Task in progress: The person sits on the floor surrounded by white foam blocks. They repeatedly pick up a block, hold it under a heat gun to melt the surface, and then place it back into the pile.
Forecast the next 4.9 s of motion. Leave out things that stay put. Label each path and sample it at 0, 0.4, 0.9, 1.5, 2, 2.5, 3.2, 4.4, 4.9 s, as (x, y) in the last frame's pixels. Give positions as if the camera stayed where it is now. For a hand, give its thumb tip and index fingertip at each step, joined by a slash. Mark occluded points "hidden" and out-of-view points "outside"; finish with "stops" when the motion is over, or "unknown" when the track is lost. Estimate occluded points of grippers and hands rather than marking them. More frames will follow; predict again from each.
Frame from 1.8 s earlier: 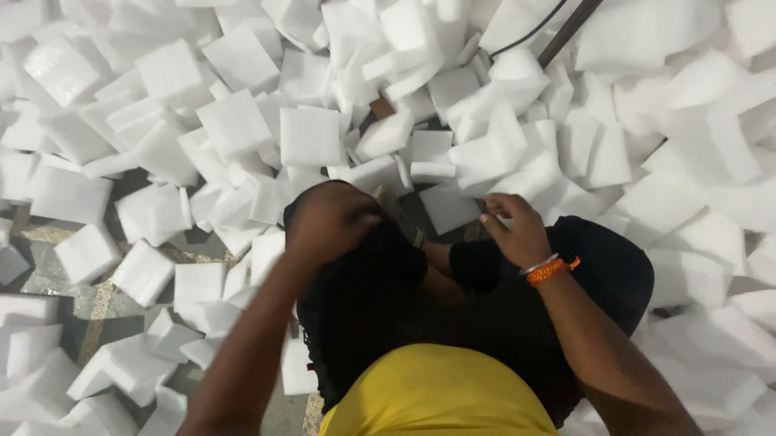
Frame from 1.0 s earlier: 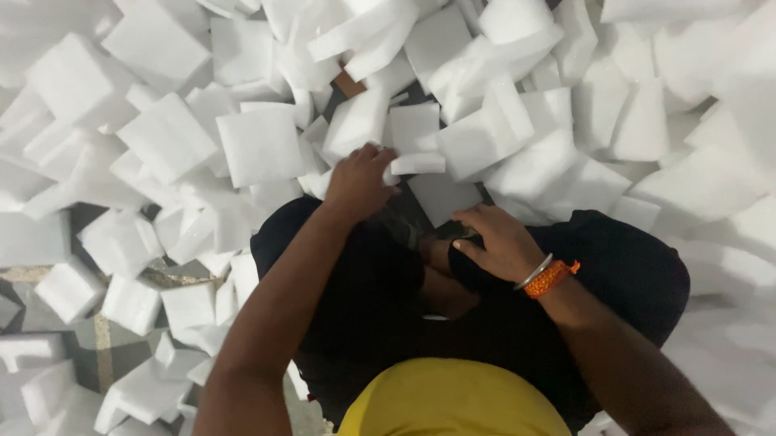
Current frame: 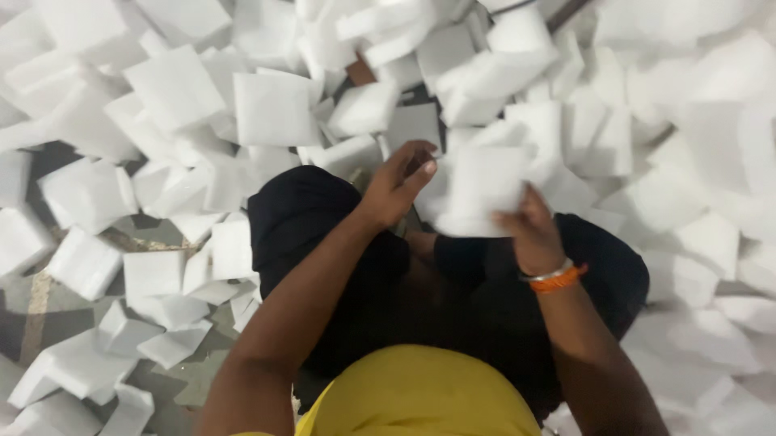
white L-shaped foam piece: (481, 191) (511, 161) (488, 171) (482, 210) (477, 182) outside outside (492, 172) (499, 94)
white foam square: (364, 109) (372, 99) (398, 163) (426, 218) (424, 182) outside outside (447, 184) (456, 83)
left hand: (435, 168)/(430, 148) (381, 129)/(370, 87) (392, 154)/(373, 116) (435, 226)/(422, 152) (421, 156)/(429, 140) outside outside (452, 194)/(427, 110) (446, 75)/(443, 33)
right hand: (492, 214)/(491, 178) (537, 177)/(530, 146) (504, 191)/(536, 143) (508, 232)/(538, 183) (512, 189)/(530, 147) outside outside (532, 205)/(561, 138) (547, 94)/(559, 33)

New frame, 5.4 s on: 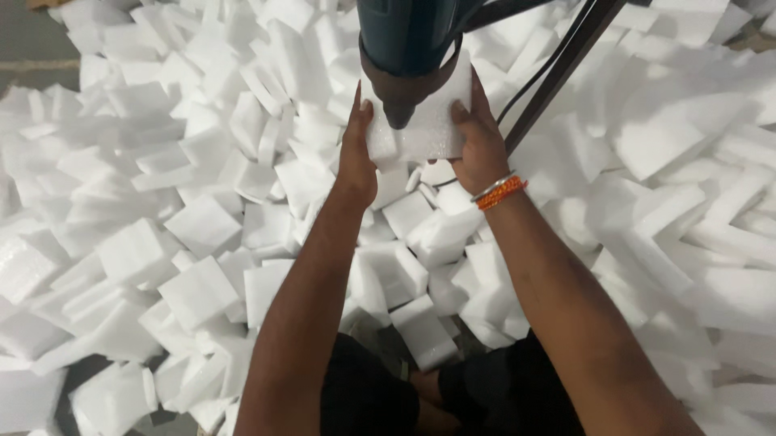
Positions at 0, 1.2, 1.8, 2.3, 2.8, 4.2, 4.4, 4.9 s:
white L-shaped foam piece: (436, 121) (446, 315) (446, 294) (422, 139) (419, 167) (370, 268) stops
white foam square: (378, 127) (398, 299) (395, 271) (370, 132) (370, 167) (329, 272) (329, 272) (340, 264)
left hand: (363, 106)/(370, 84) (421, 380)/(381, 299) (394, 372)/(370, 277) (355, 132)/(348, 126) (353, 182)/(355, 143) (363, 339)/(357, 335) (355, 341)/(351, 336) (361, 291)/(335, 267)
right hand: (455, 106)/(461, 64) (475, 298)/(460, 276) (455, 273)/(455, 240) (450, 137)/(433, 139) (440, 180)/(441, 135) (438, 341)/(443, 319) (430, 335)/(434, 313) (422, 329)/(427, 308)

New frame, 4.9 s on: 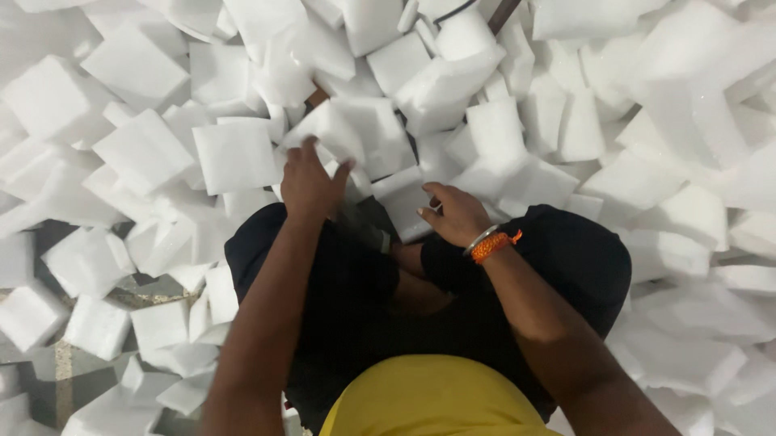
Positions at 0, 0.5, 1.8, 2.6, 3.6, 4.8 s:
white L-shaped foam piece: (364, 136) (316, 104) hidden hidden hidden hidden
white foam square: (321, 136) (285, 107) hidden hidden hidden hidden
white L-shaped foam piece: (495, 145) (495, 145) (479, 173) (463, 172) (444, 212) outside
white foam square: (235, 157) (235, 157) (235, 157) (228, 149) (390, 220) outside
left hand: (348, 168)/(315, 140) (306, 146)/(258, 115) (338, 226)/(336, 223) (246, 163)/(177, 150) (400, 237)/(377, 171) outside
right hand: (420, 212)/(426, 188) (424, 207)/(425, 186) (485, 173)/(497, 149) (473, 181)/(474, 150) (464, 228)/(488, 184) outside

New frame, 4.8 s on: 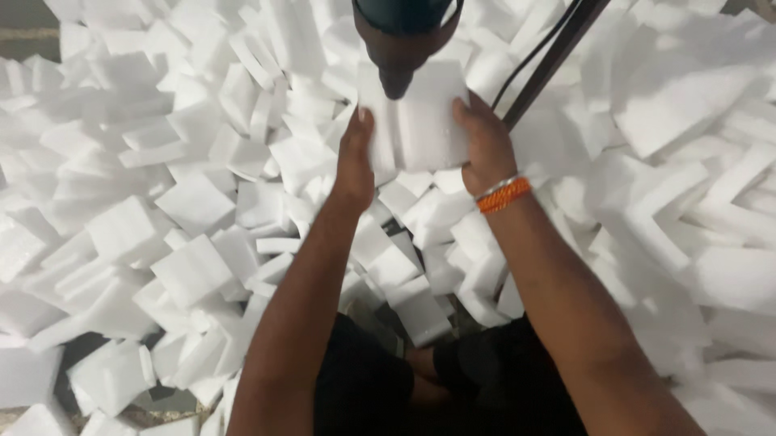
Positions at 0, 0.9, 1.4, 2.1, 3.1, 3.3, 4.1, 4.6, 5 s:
white L-shaped foam piece: (433, 119) (428, 217) (449, 294) (462, 331) (457, 269) (446, 230) (432, 73) (427, 153) (446, 250)
white foam square: (378, 124) (382, 224) (403, 299) (417, 343) (410, 274) (398, 229) (376, 84) (384, 161) (409, 256)
left hand: (363, 117)/(375, 102) (374, 219)/(368, 180) (398, 296)/(389, 254) (439, 412)/(407, 313) (421, 291)/(388, 242) (398, 239)/(383, 204) (348, 76)/(357, 53) (377, 165)/(370, 135) (400, 259)/(389, 229)
right hand: (455, 110)/(446, 92) (447, 204)/(446, 176) (464, 283)/(463, 252) (490, 304)/(478, 285) (475, 282)/(487, 242) (461, 240)/(472, 200) (443, 65)/(457, 30) (443, 161)/(452, 126) (461, 258)/(467, 225)

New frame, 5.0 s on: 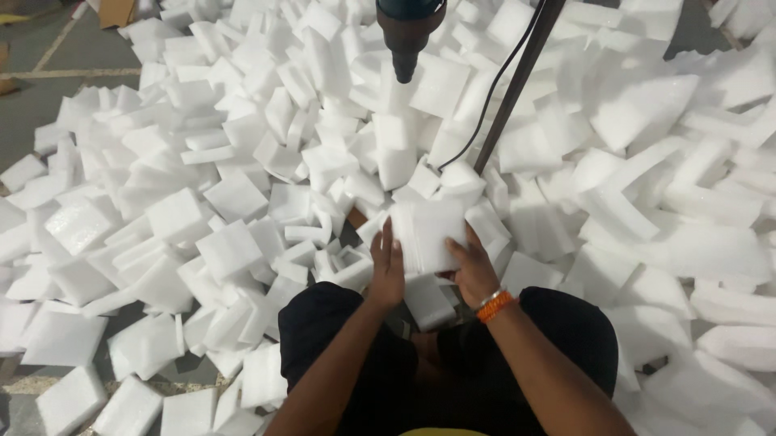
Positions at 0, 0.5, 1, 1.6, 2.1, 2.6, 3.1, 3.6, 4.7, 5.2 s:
white L-shaped foam piece: (436, 235) (448, 293) (442, 268) (415, 151) (421, 101) (414, 153) (364, 271) hidden hidden hidden
white foam square: (404, 239) (410, 302) (399, 275) (378, 159) (384, 106) (376, 161) (311, 283) hidden hidden hidden
left hand: (396, 241)/(388, 220) (427, 362)/(403, 274) (391, 265)/(403, 250) (378, 151)/(368, 140) (370, 83)/(362, 86) (380, 176)/(369, 146) (316, 300)/(296, 299) (174, 357)/(152, 353) (417, 301)/(413, 275) (396, 268)/(395, 260)
right hand: (448, 237)/(455, 215) (475, 291)/(465, 275) (459, 254)/(471, 224) (454, 153)/(450, 147) (444, 94)/(443, 91) (439, 180)/(442, 151) (442, 314)/(433, 256) (467, 293)/(460, 289) (429, 289)/(427, 269) (460, 281)/(455, 251)

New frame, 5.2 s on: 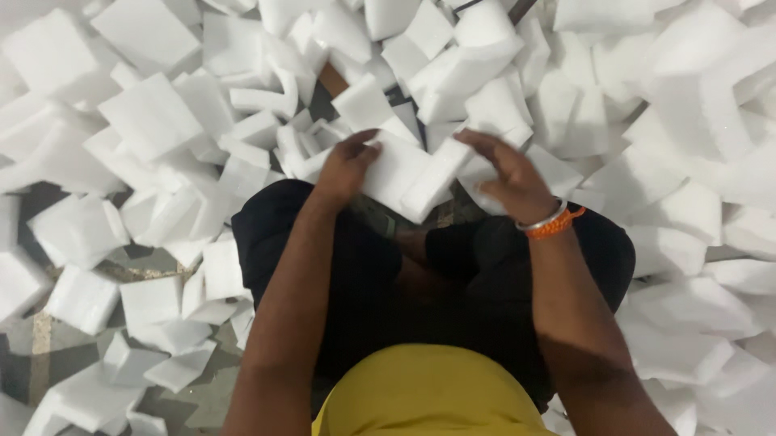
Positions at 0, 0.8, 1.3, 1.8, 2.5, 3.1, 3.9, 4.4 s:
white L-shaped foam piece: (412, 173) (502, 144) (480, 152) (549, 139) (469, 158) (456, 154) (464, 168) (452, 186)
white foam square: (318, 171) (331, 148) (346, 123) (411, 190) (411, 190) (411, 190) hidden hidden
white foam square: (150, 117) (150, 117) (150, 117) (150, 117) (152, 99) (176, 83) (411, 185) (406, 197)
left hand: (381, 149)/(379, 135) (336, 148)/(333, 144) (315, 116)/(317, 103) (372, 143)/(364, 122) (188, 123)/(117, 131) (195, 101)/(160, 105) (403, 187)/(392, 158) (419, 205)/(385, 146)
right hand: (468, 178)/(465, 134) (506, 155)/(518, 136) (501, 166)/(509, 129) (556, 150)/(578, 130) (467, 155)/(486, 127) (460, 154)/(480, 129) (477, 185)/(504, 141) (476, 190)/(494, 148)

